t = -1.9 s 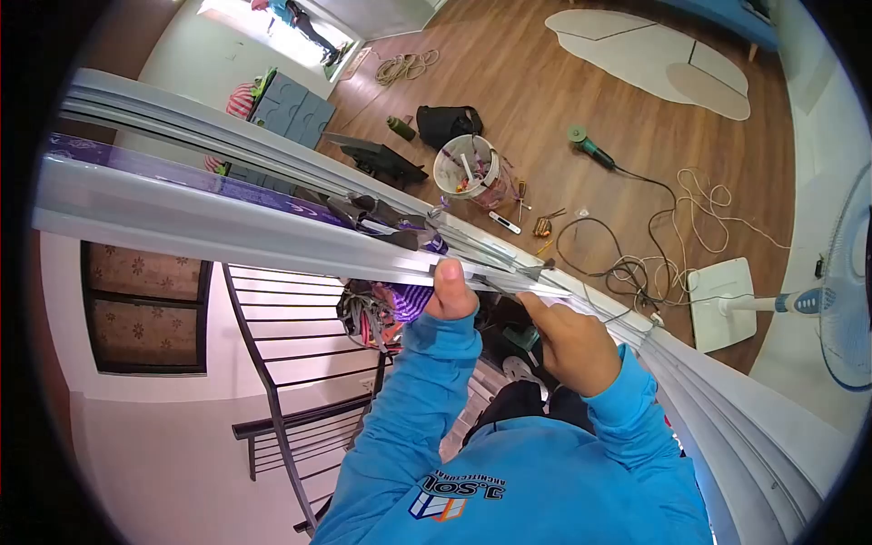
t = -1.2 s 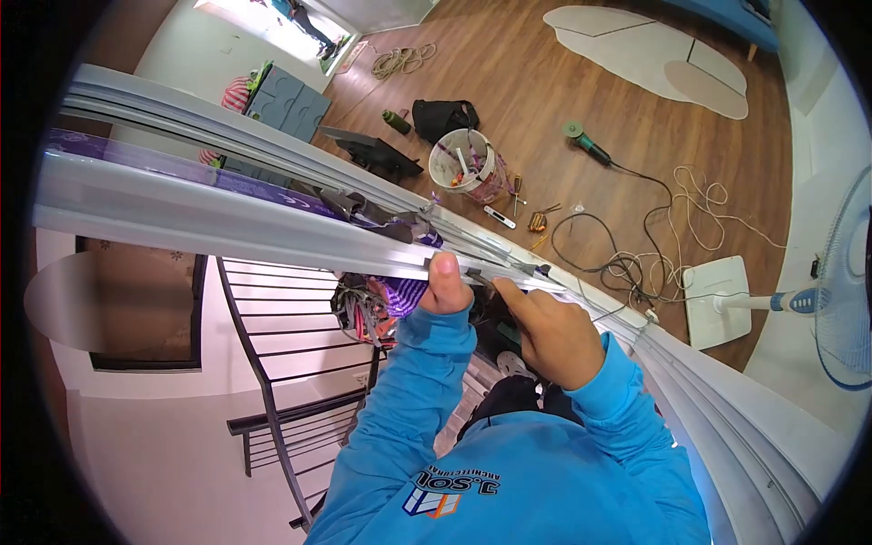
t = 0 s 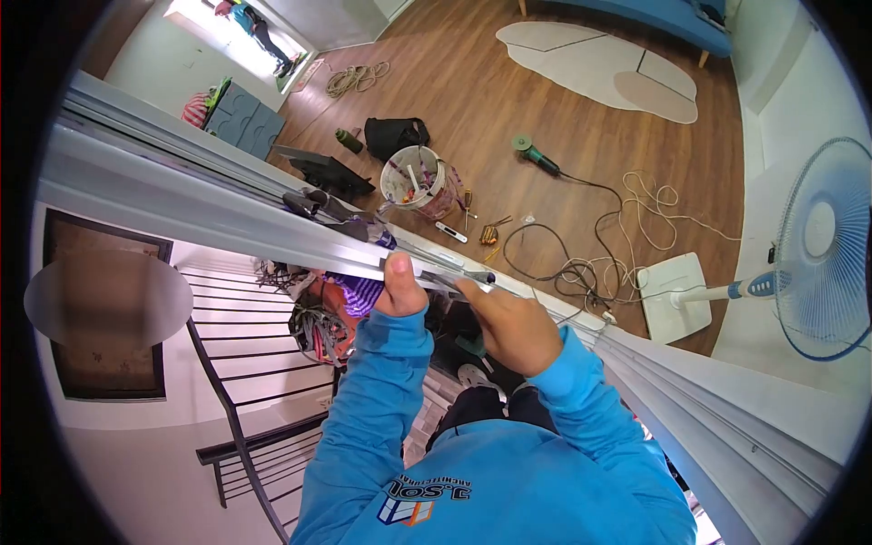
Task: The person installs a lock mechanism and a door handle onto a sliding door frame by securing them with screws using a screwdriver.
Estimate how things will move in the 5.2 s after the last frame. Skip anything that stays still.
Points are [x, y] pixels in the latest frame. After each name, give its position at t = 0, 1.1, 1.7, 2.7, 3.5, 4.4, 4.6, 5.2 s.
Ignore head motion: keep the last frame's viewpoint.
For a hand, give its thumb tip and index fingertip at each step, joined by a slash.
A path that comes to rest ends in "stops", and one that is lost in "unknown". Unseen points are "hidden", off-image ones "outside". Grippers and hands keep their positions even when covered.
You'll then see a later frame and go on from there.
flat metal file with black handle: [444, 282] [456, 289] [468, 294] [450, 284] [452, 288] [441, 283] [456, 285] [451, 287]
white-framed glass door panel: hidden [342, 257] [356, 251] [374, 253] [379, 253] [384, 250] [383, 248] [376, 247]
right hand: [482, 317]/[465, 284] [497, 327]/[477, 294] [507, 328]/[491, 299] [490, 306]/[469, 281] [492, 315]/[469, 282] [487, 309]/[462, 277] [492, 304]/[472, 280] [477, 314]/[466, 288]

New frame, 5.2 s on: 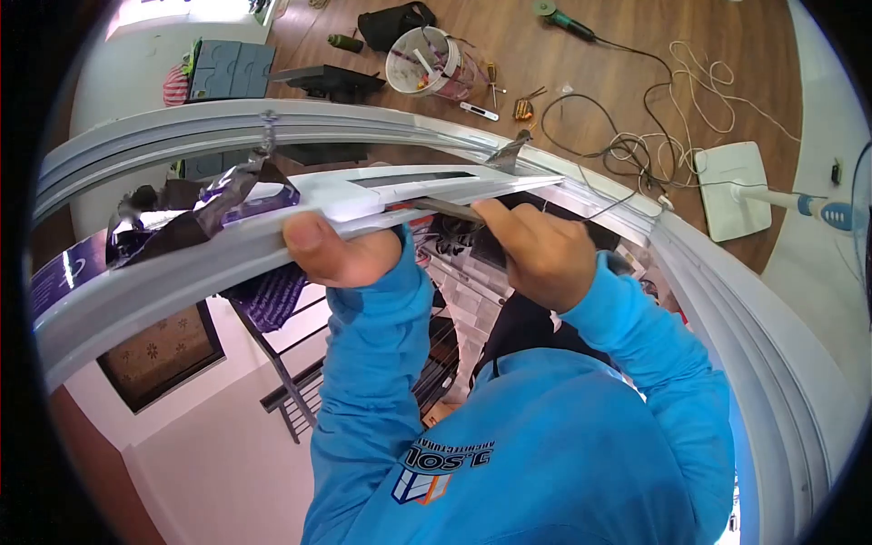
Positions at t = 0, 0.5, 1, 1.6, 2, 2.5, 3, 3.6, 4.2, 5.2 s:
flat metal file with black handle: [459, 211] [445, 205] [523, 226] [636, 275] [629, 294] [653, 304] [646, 210] [509, 16] [385, 54] outside
white-framed glass door panel: [313, 192] [306, 193] [316, 195] [315, 195] [319, 190] [345, 208] [282, 193] [339, 246] [289, 192] [295, 146]
left hand: [290, 219]/[283, 170] [282, 216]/[275, 168] [282, 225]/[271, 147] [281, 223]/[255, 161] [337, 184]/[264, 190] [290, 199]/[216, 197] [312, 226]/[232, 204] [311, 393]/[268, 374] [353, 185]/[338, 230] [311, 201]/[323, 267]
right hand: [503, 245]/[481, 212] [512, 241]/[471, 201] [567, 256]/[549, 221] [641, 292]/[644, 276] [629, 307]/[632, 288] [652, 321]/[659, 303] [648, 224]/[651, 203] [517, 22]/[516, 14] [398, 27]/[390, 56] [411, 75]/[414, 119]

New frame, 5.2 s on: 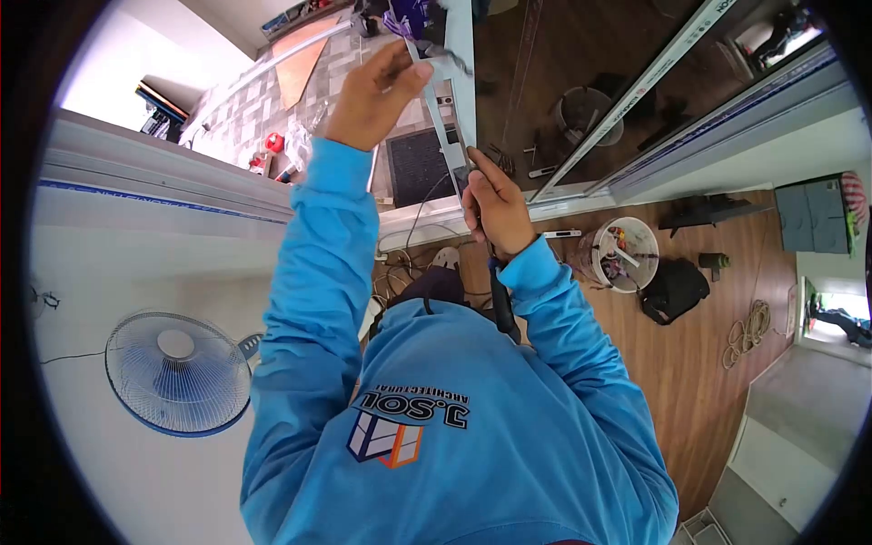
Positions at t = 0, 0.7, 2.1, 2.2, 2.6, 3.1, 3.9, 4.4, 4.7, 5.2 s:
flat metal file with black handle: [495, 272] [526, 346] [480, 264] [472, 256] [442, 239] [379, 241] [342, 223] [344, 201] [386, 219] [439, 221]
white-framed glass door panel: [504, 89] [492, 28] [512, 58] [515, 58] [508, 64] [482, 65] [465, 78] [465, 79] [462, 79] [472, 75]
left hand: [425, 72]/[416, 49] [432, 111]/[413, 81] [422, 111]/[427, 86] [424, 109]/[427, 86] [425, 107]/[427, 90] [424, 106]/[427, 85] [420, 103]/[428, 91] [419, 104]/[430, 89] [424, 105]/[426, 91] [427, 107]/[428, 84]
right hand: [474, 176]/[469, 154] [572, 279]/[567, 262] [473, 185]/[470, 161] [463, 172]/[461, 151] [443, 151]/[449, 134] [414, 139]/[427, 134] [407, 119]/[417, 122] [408, 111]/[411, 109] [423, 123]/[424, 120] [437, 139]/[440, 132]

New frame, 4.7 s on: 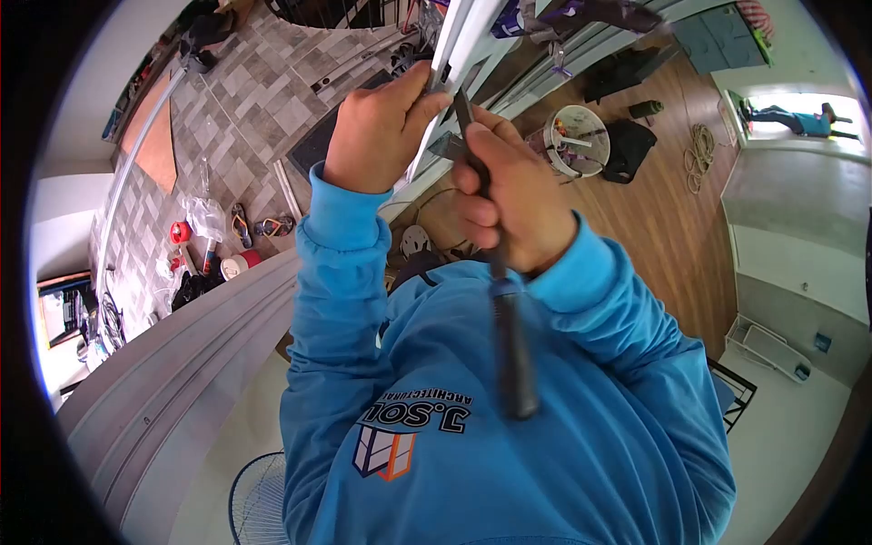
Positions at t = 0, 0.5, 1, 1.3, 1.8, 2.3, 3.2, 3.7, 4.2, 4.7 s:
flat metal file with black handle: [500, 272] [551, 239] [534, 223] [555, 241] [544, 238] [551, 242] [535, 240] [557, 254] [557, 254] [534, 229]
white-framed glass door panel: [490, 52] [501, 43] [516, 45] [526, 43] [526, 47] [529, 52] [520, 52] [524, 48] [524, 54] [527, 69]
left hand: [447, 101]/[433, 80] [453, 102]/[435, 70] [461, 107]/[443, 89] [460, 103]/[443, 84] [461, 106]/[439, 84] [459, 104]/[444, 93] [456, 107]/[430, 84] [453, 103]/[427, 80] [454, 103]/[433, 81] [468, 101]/[440, 79]
right hand: [479, 129]/[457, 121] [508, 144]/[479, 129] [479, 107]/[448, 100] [497, 124]/[464, 113] [481, 118]/[454, 108] [504, 134]/[472, 120] [486, 129]/[457, 113] [510, 139]/[477, 129] [513, 147]/[478, 134] [483, 143]/[460, 129]

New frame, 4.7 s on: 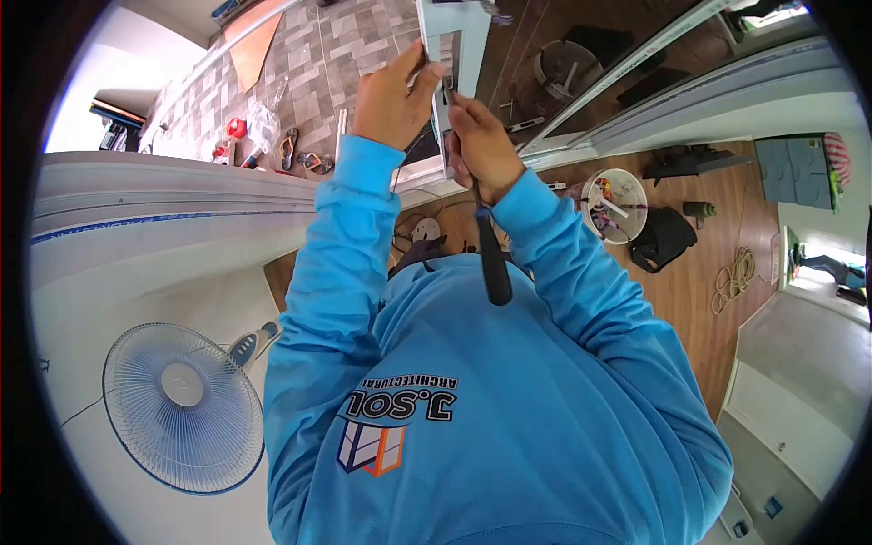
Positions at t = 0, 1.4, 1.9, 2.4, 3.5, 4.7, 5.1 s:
flat metal file with black handle: [481, 211] [388, 214] [389, 233] [405, 224] [354, 234] [374, 206] [381, 211]
white-framed glass door panel: [507, 54] [491, 58] [490, 59] [488, 61] [520, 17] [501, 50] [501, 52]
left hand: [440, 64]/[431, 46] [429, 95]/[431, 89] [431, 99]/[431, 87] [429, 102]/[434, 89] [441, 103]/[449, 96] [420, 100]/[435, 91] [418, 94]/[434, 89]
right hand: [455, 110]/[449, 100] [423, 139]/[429, 125] [426, 154]/[431, 143] [431, 131]/[436, 120] [416, 77]/[425, 64] [424, 113]/[433, 105] [425, 122]/[434, 112]

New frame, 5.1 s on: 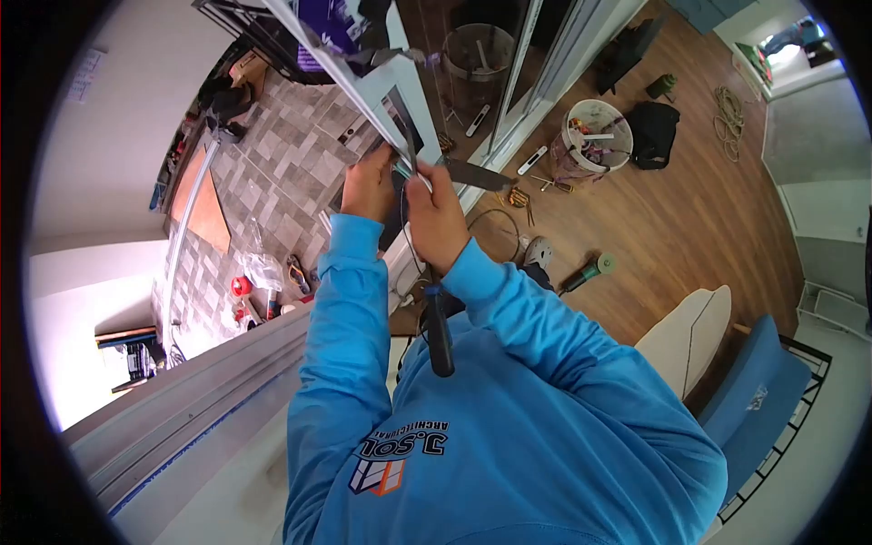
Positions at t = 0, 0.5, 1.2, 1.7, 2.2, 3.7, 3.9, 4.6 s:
flat metal file with black handle: [431, 279] [429, 166] [431, 157] [420, 154] [511, 87] [590, 190] [594, 216] [644, 226]
white-framed glass door panel: [429, 79] [423, 86] [418, 89] [421, 92] [425, 61] [423, 97] [423, 97] [438, 94]
left hand: [387, 161]/[398, 148] [410, 165]/[397, 145] [419, 160]/[400, 147] [420, 163]/[402, 153] [416, 165]/[397, 150] [424, 161]/[402, 151] [442, 166]/[420, 155] [426, 154]/[416, 154]
right hand: [414, 181]/[414, 168] [446, 192]/[439, 169] [457, 180]/[441, 158] [465, 155]/[433, 143] [428, 160]/[432, 151] [617, 187]/[597, 175] [617, 230]/[602, 217] [655, 234]/[648, 224]

